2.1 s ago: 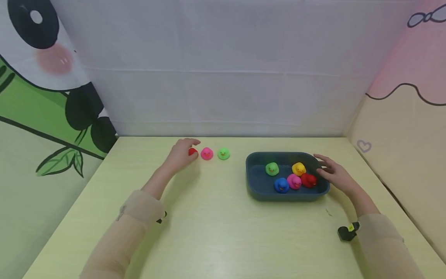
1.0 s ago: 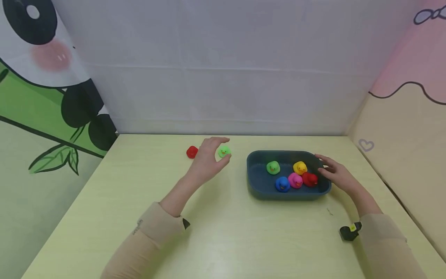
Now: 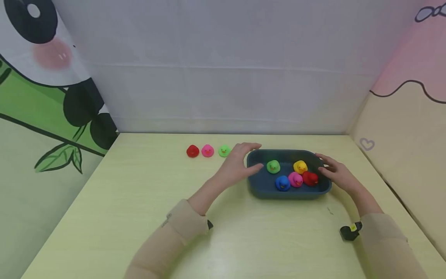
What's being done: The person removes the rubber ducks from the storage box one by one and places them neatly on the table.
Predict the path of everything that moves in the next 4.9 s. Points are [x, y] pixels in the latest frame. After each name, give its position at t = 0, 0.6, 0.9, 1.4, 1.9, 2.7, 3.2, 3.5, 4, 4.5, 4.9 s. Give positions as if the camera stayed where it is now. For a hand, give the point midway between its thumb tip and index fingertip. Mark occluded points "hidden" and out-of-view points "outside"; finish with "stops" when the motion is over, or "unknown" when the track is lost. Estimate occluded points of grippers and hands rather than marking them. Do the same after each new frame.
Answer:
green rubber duck: [273, 167] [273, 167] [273, 167] [273, 167] [273, 167] [272, 172] [272, 168] [270, 166] [267, 162] [261, 160] [255, 159]
left hand: [255, 156] [264, 157] [266, 161] [267, 166] [268, 167] [267, 171] [268, 167] [266, 166] [263, 162] [259, 159] [253, 158]

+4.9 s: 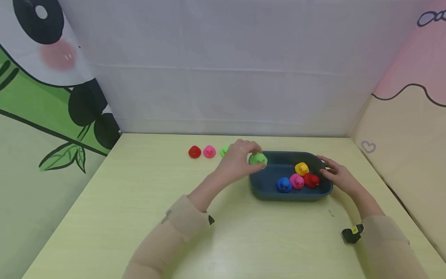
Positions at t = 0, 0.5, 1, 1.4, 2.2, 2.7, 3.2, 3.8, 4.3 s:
green rubber duck: [259, 160] [246, 156] [226, 150] [209, 145] [185, 140] [182, 142] [181, 145] [181, 150] [181, 151]
left hand: [256, 159] [243, 156] [222, 150] [204, 144] [179, 139] [176, 141] [175, 143] [176, 147] [175, 148]

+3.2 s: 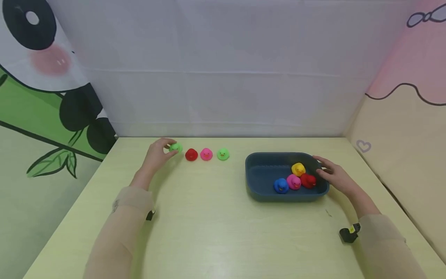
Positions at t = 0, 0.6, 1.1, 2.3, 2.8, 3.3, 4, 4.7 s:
left hand: [171, 147] [172, 151] [171, 151] [173, 144] [181, 144] [192, 144] [219, 154] [245, 169]

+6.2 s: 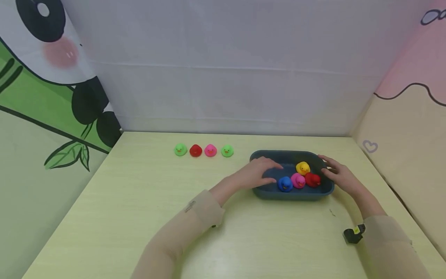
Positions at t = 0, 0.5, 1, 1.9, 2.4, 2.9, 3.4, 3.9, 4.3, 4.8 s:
blue rubber duck: [285, 184] [285, 184] [287, 185] [285, 185] [285, 183] [283, 180] [279, 176] [273, 172] [264, 168] [251, 165]
left hand: [272, 175] [278, 178] [281, 182] [279, 184] [279, 180] [278, 178] [273, 173] [268, 170] [258, 167] [244, 163]

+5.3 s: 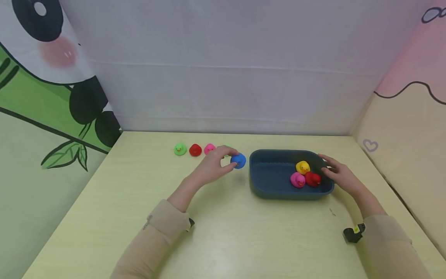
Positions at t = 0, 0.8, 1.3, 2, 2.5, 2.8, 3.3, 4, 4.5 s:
blue rubber duck: [238, 160] [228, 162] [227, 165] stops
left hand: [231, 160] [223, 161] [223, 163] [221, 166] [220, 162] [221, 161] [227, 158] [243, 158] [262, 166]

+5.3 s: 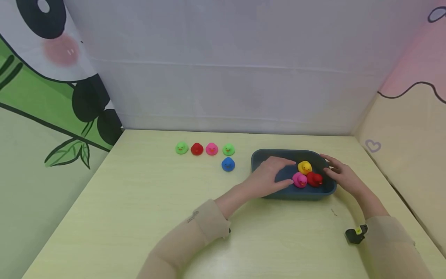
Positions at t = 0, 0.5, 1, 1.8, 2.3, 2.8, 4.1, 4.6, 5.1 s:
pink rubber duck: [300, 180] [300, 180] [300, 180] [301, 181] [298, 182] [297, 182] [291, 178] [285, 169] [275, 162]
left hand: [286, 173] [293, 174] [297, 176] [297, 183] [295, 184] [294, 183] [288, 179] [283, 170] [272, 165]

